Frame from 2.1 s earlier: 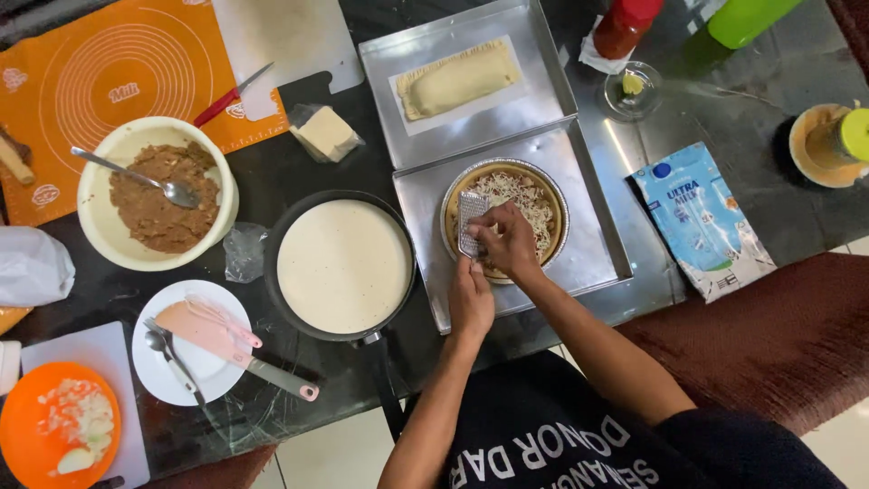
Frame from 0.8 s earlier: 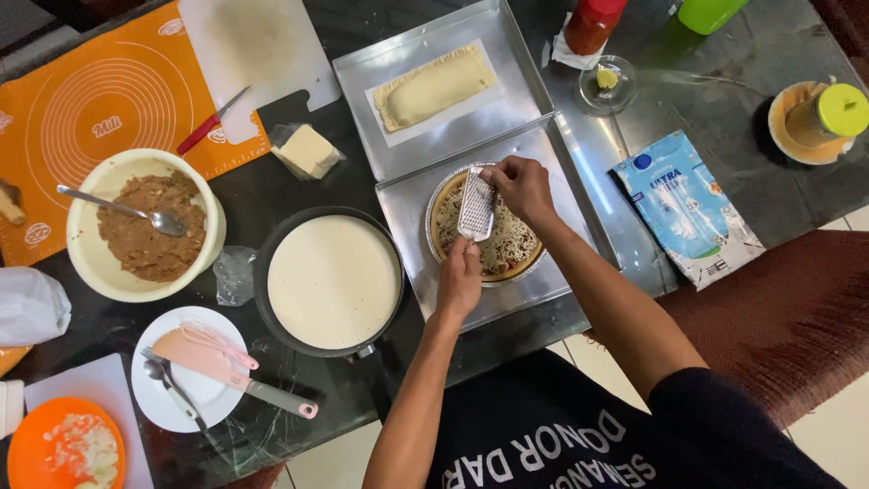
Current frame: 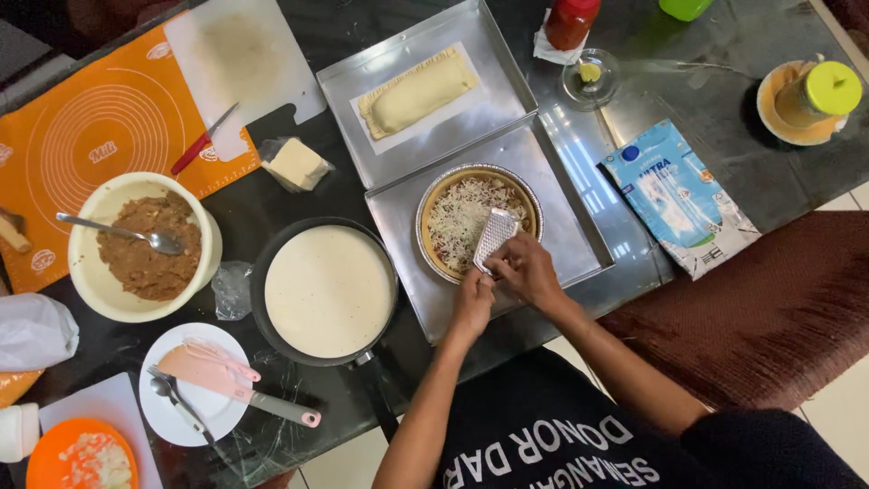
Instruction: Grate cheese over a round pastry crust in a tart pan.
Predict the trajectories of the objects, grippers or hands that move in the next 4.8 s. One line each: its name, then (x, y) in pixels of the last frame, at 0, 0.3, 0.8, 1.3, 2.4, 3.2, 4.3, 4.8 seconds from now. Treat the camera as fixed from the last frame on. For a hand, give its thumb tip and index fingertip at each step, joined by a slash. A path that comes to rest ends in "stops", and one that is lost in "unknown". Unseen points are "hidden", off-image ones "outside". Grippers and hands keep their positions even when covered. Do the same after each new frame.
small metal hand grater: (496, 240) (494, 243) (481, 241) (468, 249) (467, 248) (465, 242) stops
left hand: (488, 275)/(491, 282) (487, 279)/(488, 287) (476, 277)/(479, 289) (462, 284)/(467, 295) (455, 280)/(456, 283) (450, 272)/(448, 281) (448, 268)/(446, 274) (447, 263)/(444, 270)
right hand: (491, 261)/(498, 255) (491, 242)/(514, 212) (484, 263)/(499, 211) (514, 212)/(514, 205) (504, 244)/(492, 218) (505, 264)/(469, 241) (516, 252)/(490, 223) (502, 261)/(476, 239)

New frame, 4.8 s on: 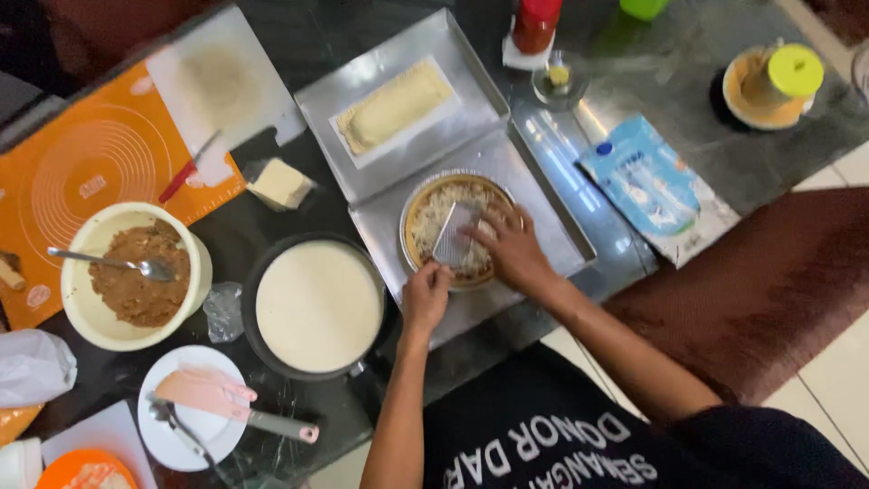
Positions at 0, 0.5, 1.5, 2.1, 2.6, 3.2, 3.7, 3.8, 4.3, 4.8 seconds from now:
small metal hand grater: (456, 235) (432, 223) (433, 224) (428, 227) (419, 236) (443, 250) (382, 252) (384, 244) (321, 267) (343, 250)
left hand: (444, 266)/(445, 273) (427, 261)/(443, 270) (436, 263)/(435, 261) (432, 270)/(434, 269) (420, 268)/(433, 274) (433, 282)/(446, 291) (409, 283)/(410, 285) (386, 289)/(389, 290) (348, 306)/(347, 308) (364, 293)/(364, 296)
right hand: (497, 252)/(465, 236) (489, 246)/(455, 219) (455, 245)/(446, 200) (460, 257)/(438, 228) (474, 264)/(445, 236) (471, 236)/(447, 218) (506, 233)/(498, 225) (520, 221)/(504, 210) (513, 239)/(488, 229) (498, 236)/(467, 226)

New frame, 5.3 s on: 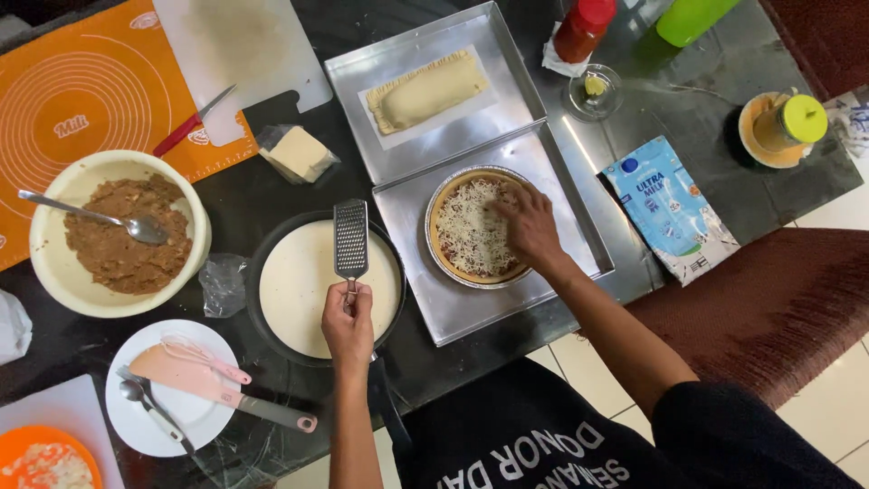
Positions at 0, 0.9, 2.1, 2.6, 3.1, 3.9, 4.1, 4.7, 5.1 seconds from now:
small metal hand grater: (350, 239) (348, 246) (345, 246) (341, 250) (330, 260) (334, 253) (329, 252) (392, 233) (422, 238)
thin slice of cheese: hidden hidden hidden hidden (324, 151) (326, 123) (306, 79) (435, 264) (473, 295)
left hand: (364, 289)/(360, 290) (361, 293)/(358, 295) (363, 295)/(357, 297) (364, 302)/(356, 307) (352, 304)/(347, 311) (353, 302)/(346, 305) (352, 301)/(349, 305) (416, 285)/(418, 284) (441, 296)/(442, 291)
right hand: (521, 225)/(488, 207) (510, 265)/(485, 261) (506, 244)/(493, 229) (316, 135)/(302, 129) (307, 119)/(301, 110) (308, 107)/(320, 99) (299, 70)/(304, 60) (433, 272)/(431, 257) (452, 291)/(456, 277)

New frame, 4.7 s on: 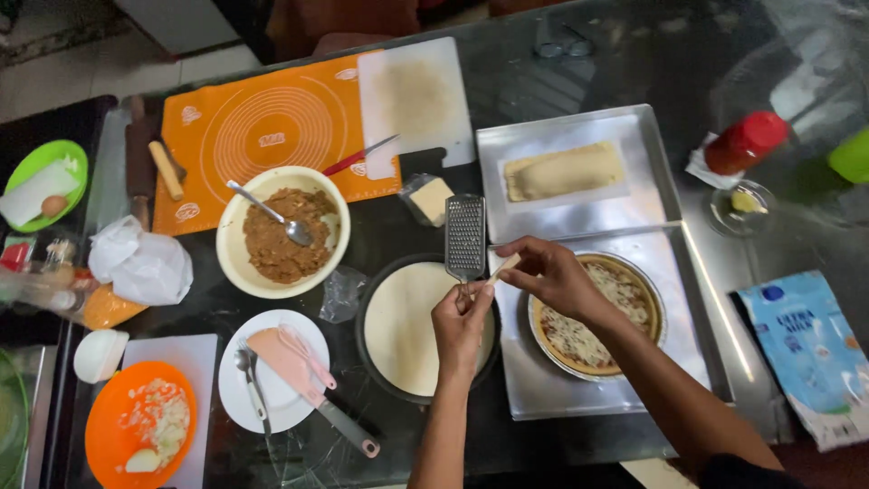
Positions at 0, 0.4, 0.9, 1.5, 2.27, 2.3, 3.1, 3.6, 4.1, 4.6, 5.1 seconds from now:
small metal hand grater: (466, 238) (493, 243) (494, 255) (478, 295) (517, 303) (516, 304) (544, 294) (537, 305) (530, 302) (524, 301) (503, 309)
thin slice of cheese: (505, 266) (543, 295) (555, 300) (567, 306) (576, 309) (569, 311) hidden hidden hidden (545, 303) (558, 303)
left hand: (488, 286)/(489, 286) (512, 297)/(512, 295) (512, 304)/(517, 304) (476, 336)/(489, 338) (502, 342)/(511, 351) (506, 344)/(512, 351) (545, 337)/(548, 339) (537, 347)/(539, 340) (521, 341)/(538, 353) (514, 344)/(537, 355) (511, 344)/(519, 353)
right hand: (504, 272)/(502, 258) (522, 289)/(526, 275) (532, 313)/(521, 291) (561, 306)/(556, 299) (573, 312)/(574, 294) (566, 314)/(567, 296) (545, 327)/(534, 308) (536, 310)/(527, 289) (535, 335)/(525, 312) (540, 312)/(539, 286) (548, 303)/(547, 299)

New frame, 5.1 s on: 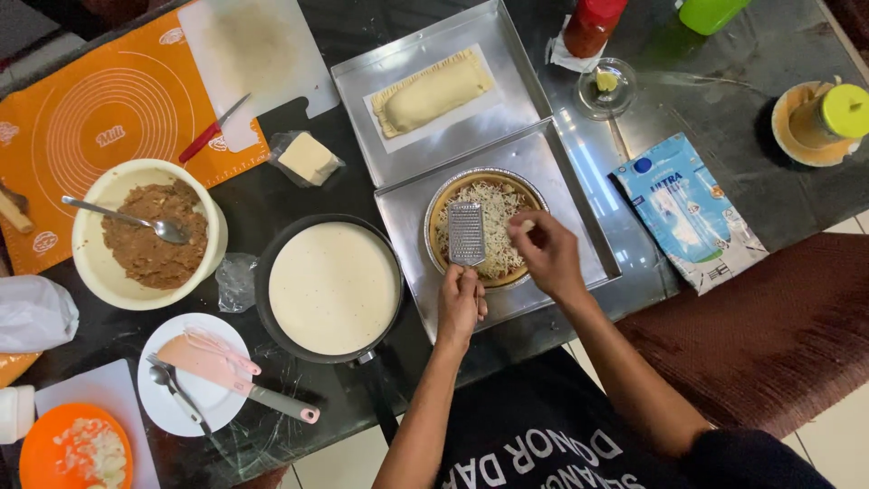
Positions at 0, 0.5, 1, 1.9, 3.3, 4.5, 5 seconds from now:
small metal hand grater: (466, 234) (485, 228) (483, 232) (479, 232) stops
right hand: (512, 225)/(512, 223) (483, 246)/(494, 241) (514, 227)/(503, 210) (488, 255)/(475, 228) (478, 258)/(477, 228) (486, 214)/(488, 205) (477, 231)/(477, 221)

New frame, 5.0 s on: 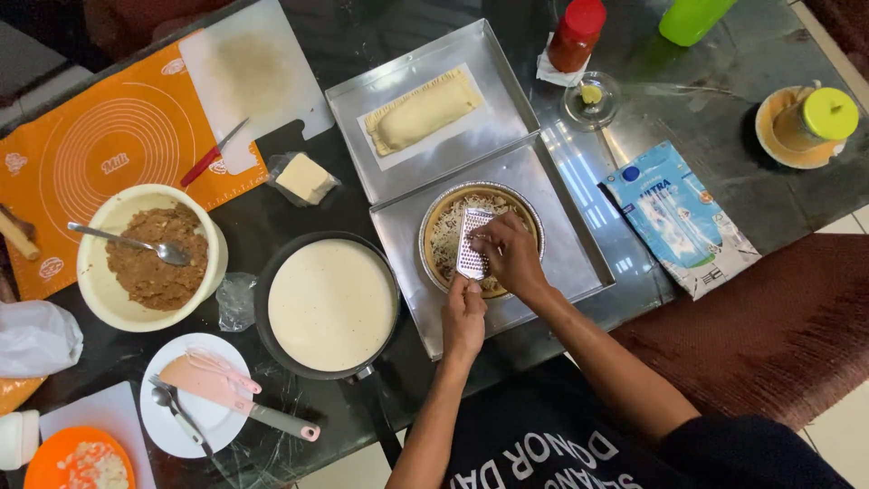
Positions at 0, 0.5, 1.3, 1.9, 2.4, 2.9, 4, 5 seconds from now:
small metal hand grater: (474, 243) (468, 238) (468, 239) (467, 237) (471, 244) (466, 239) (474, 245) (453, 257)
left hand: (474, 283)/(480, 282) (467, 278)/(476, 277) (469, 278)/(476, 279) (467, 279)/(475, 277) (467, 284)/(472, 283) (463, 279)/(470, 276) (465, 283)/(468, 289) (448, 295)/(441, 299)
right hand: (475, 244)/(474, 235) (470, 265)/(466, 260) (472, 259)/(467, 254) (467, 265)/(466, 259) (476, 218)/(481, 208) (460, 256)/(463, 252) (472, 241)/(493, 214) (507, 267)/(478, 235)

